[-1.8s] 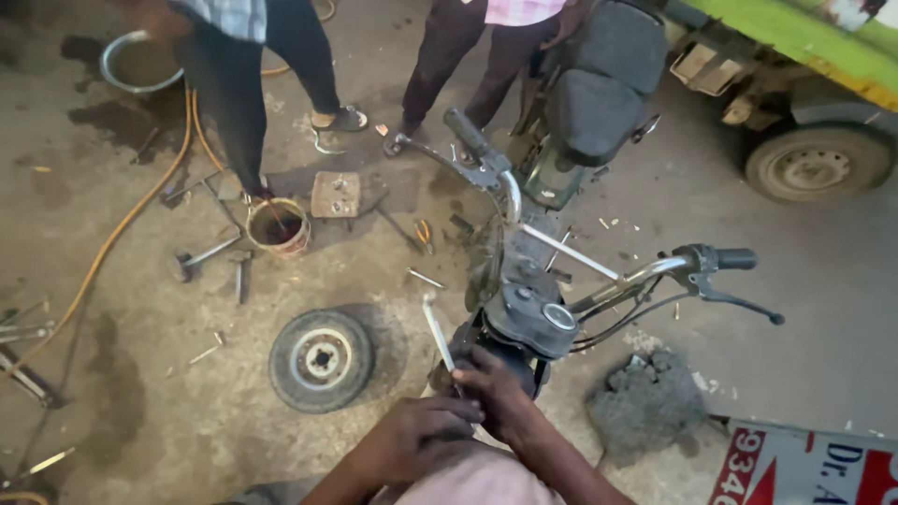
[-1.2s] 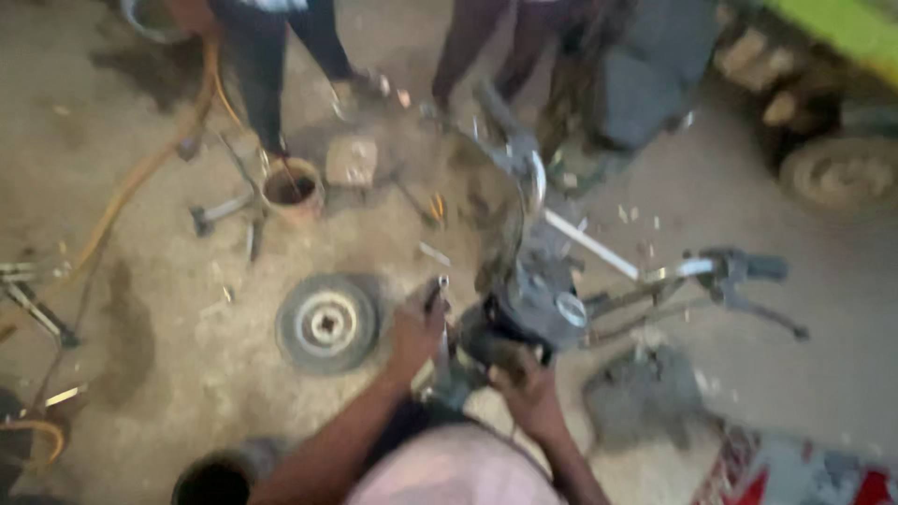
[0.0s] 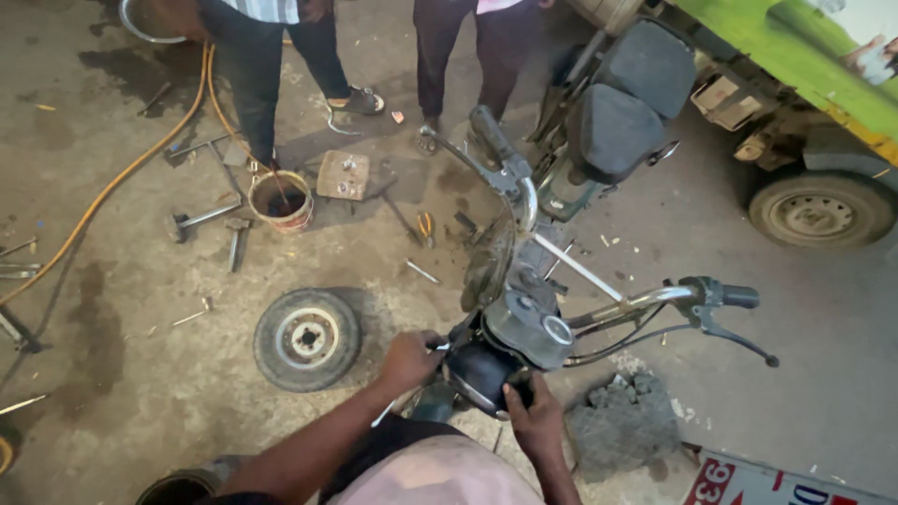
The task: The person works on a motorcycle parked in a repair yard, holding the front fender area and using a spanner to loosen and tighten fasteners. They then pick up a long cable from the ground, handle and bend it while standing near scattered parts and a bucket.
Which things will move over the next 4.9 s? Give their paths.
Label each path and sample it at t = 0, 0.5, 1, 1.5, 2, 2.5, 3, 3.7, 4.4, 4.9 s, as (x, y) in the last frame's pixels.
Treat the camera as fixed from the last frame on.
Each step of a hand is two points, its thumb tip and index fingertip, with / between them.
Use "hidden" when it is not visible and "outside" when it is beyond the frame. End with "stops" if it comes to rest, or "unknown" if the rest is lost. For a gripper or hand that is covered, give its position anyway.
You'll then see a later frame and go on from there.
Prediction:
silver ring spanner: (408, 383) (409, 394) (431, 378) (433, 367) (437, 355) (408, 385) (415, 383) (435, 370) (412, 389) (436, 369)
left hand: (446, 352)/(446, 341) (444, 368)/(455, 343) (446, 366)/(457, 331) (453, 351)/(455, 341) (450, 356)/(457, 329) (443, 357)/(447, 336) (451, 364)/(447, 360) (449, 360)/(458, 326) (449, 364)/(447, 355) (452, 372)/(453, 341)
right hand: (507, 385)/(514, 382) (502, 398)/(518, 384) (480, 423)/(513, 368) (472, 406)/(510, 346) (477, 401)/(513, 341) stops

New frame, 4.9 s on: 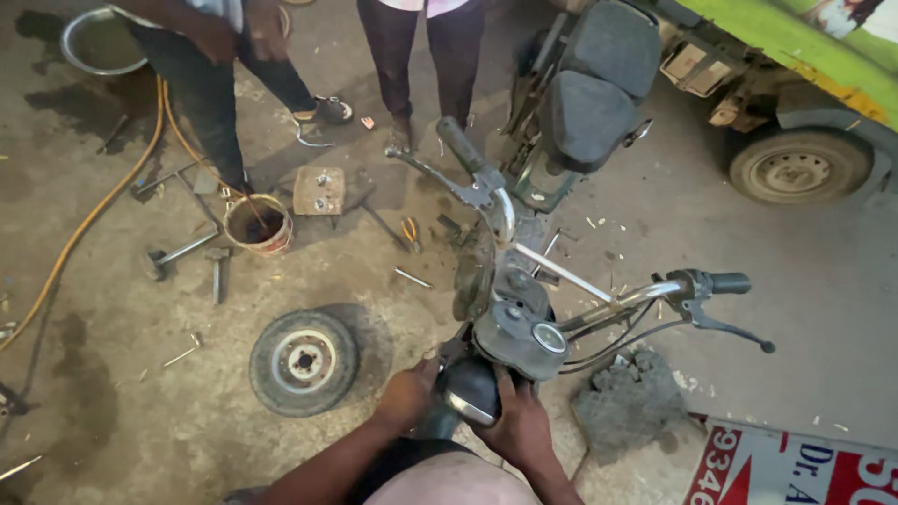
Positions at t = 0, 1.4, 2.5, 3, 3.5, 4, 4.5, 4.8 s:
silver ring spanner: (425, 389) (423, 389) (415, 394) (404, 400) (540, 500) (525, 448) (536, 482) (449, 448)
left hand: (442, 390)/(440, 358) (430, 379)/(427, 373) (427, 375)/(424, 370) (408, 395)/(409, 377) (491, 468)/(500, 414) (474, 427)/(496, 386) (440, 404)/(440, 363) (420, 454)/(424, 422)
right hand: (468, 419)/(498, 356) (465, 421)/(496, 351) (459, 428)/(495, 356) (480, 461)/(496, 439) (535, 484)/(517, 483) (532, 444)/(527, 436) (526, 469)/(514, 481) (457, 454)/(458, 463)

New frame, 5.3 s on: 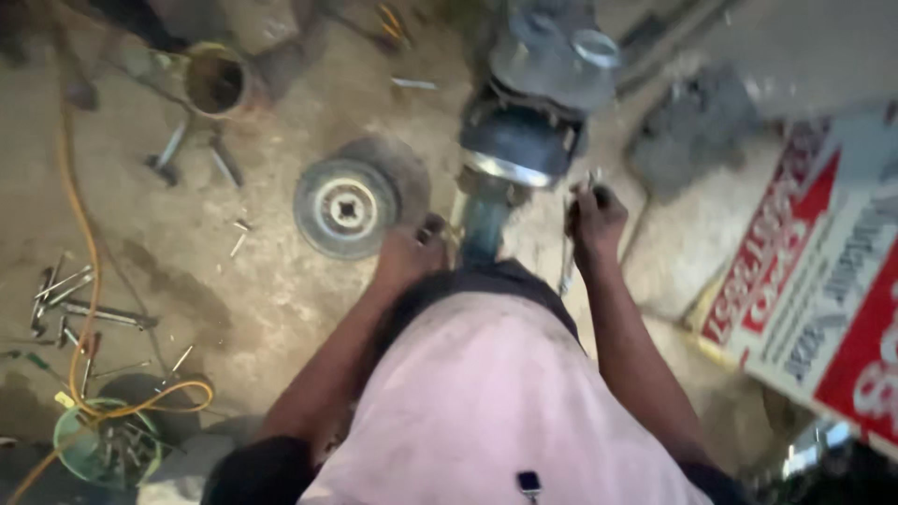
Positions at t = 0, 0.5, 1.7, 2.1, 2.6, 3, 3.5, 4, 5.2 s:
silver ring spanner: (578, 233) (560, 211) (582, 207) (599, 213) (607, 217) (599, 213) (601, 210) (594, 206) (601, 188)
left hand: (440, 236)/(437, 228) (472, 210)/(446, 148) (550, 180)/(481, 107) (567, 179)/(497, 114) (525, 189)/(521, 133) (518, 176)/(531, 125) (546, 178)/(545, 113) (544, 184)/(541, 107) (543, 177)/(537, 103)
right hand: (580, 186)/(576, 196) (586, 156)/(559, 188) (594, 137)/(573, 177) (602, 138)/(585, 183) (613, 147)/(597, 177) (598, 158)/(589, 180) (607, 146)/(596, 182) (617, 135)/(594, 167) (608, 131)/(582, 155)

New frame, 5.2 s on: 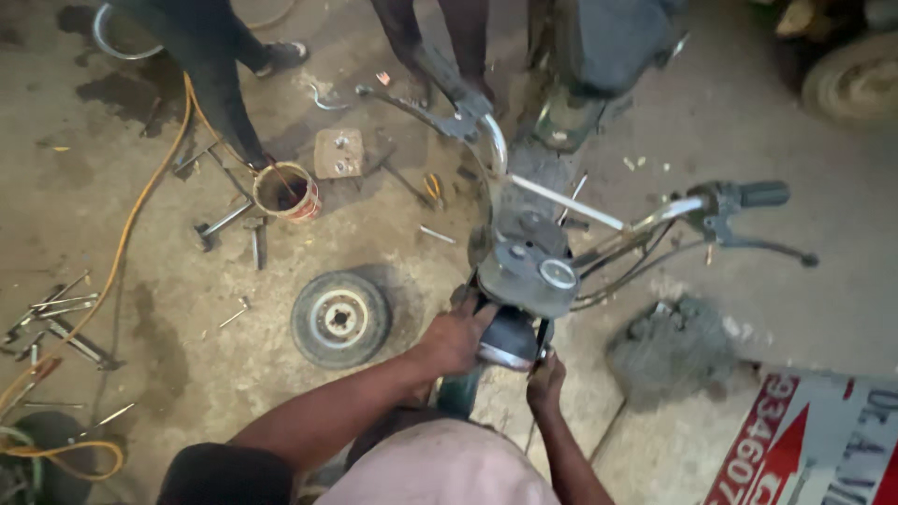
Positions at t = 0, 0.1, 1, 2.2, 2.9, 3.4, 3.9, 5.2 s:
silver ring spanner: (539, 386) (535, 383) (531, 375) (563, 399) (524, 381) (520, 388) (557, 399) (534, 383)
right hand: (552, 338)/(530, 351) (549, 338)/(532, 355) (543, 358)/(534, 361) (557, 394)/(541, 392) (519, 372)/(527, 368) (512, 391)/(521, 391) (561, 385)/(536, 405) (552, 368)/(523, 391)

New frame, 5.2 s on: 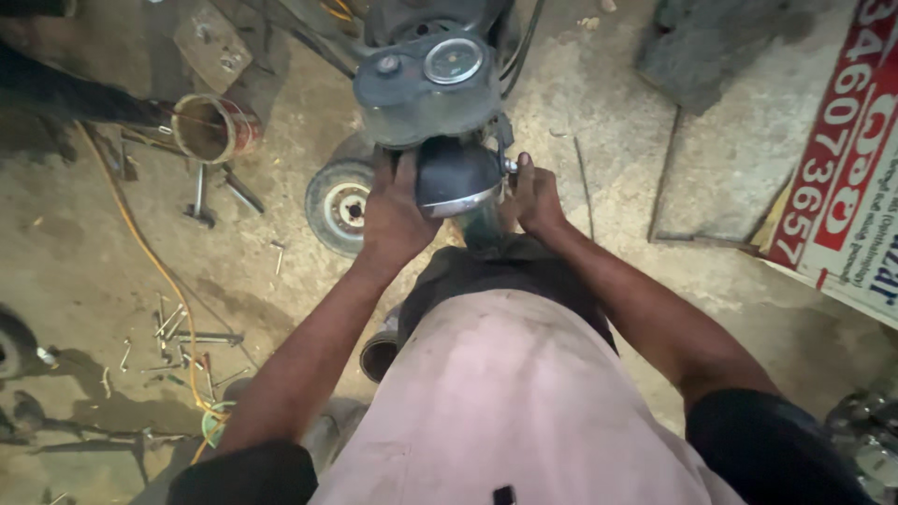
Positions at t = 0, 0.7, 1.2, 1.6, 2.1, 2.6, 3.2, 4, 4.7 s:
silver ring spanner: (514, 180) (528, 181) (524, 181) (524, 173) (515, 178) (515, 176) (525, 185) (529, 217) (435, 271)
left hand: (443, 207)/(412, 137) (449, 216)/(418, 148) (449, 212)/(420, 141) (457, 210)/(421, 142) (447, 208)/(418, 144) (446, 209)/(414, 139) (436, 213)/(424, 145) (443, 200)/(424, 140) (438, 277)/(433, 257)
right hand: (523, 153)/(509, 193) (535, 161)/(531, 200) (540, 142)/(529, 181) (529, 142)/(505, 157) (509, 165)/(508, 164) (504, 174)/(500, 161) (523, 163)/(505, 167) (526, 139)/(518, 168) (429, 302)/(414, 252)

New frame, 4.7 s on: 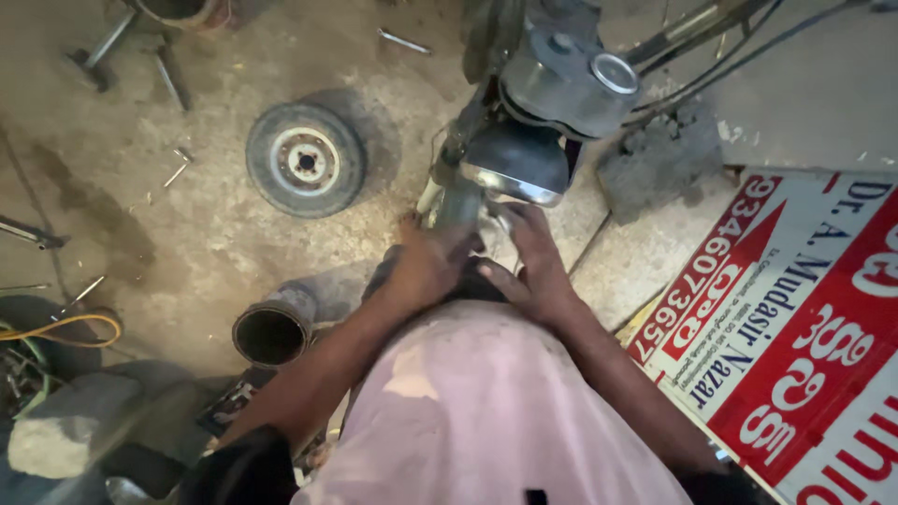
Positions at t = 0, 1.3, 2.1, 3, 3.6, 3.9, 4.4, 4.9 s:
silver ring spanner: (470, 241) (443, 171) (336, 84) (422, 170) (416, 217) (431, 208) (426, 209) (443, 160)
left hand: (470, 248)/(474, 228) (437, 198)/(444, 151) (346, 142)/(330, 132) (431, 173)/(426, 169) (462, 169)/(461, 171) (484, 182)/(459, 157) (448, 171)/(446, 144) (446, 157)/(447, 132)
right hand: (487, 262)/(494, 211) (496, 204)/(541, 136) (497, 202)/(542, 134) (496, 203)/(540, 133) (499, 202)/(541, 139) (492, 195)/(528, 126) (494, 193)/(541, 124) (494, 189)/(542, 121)

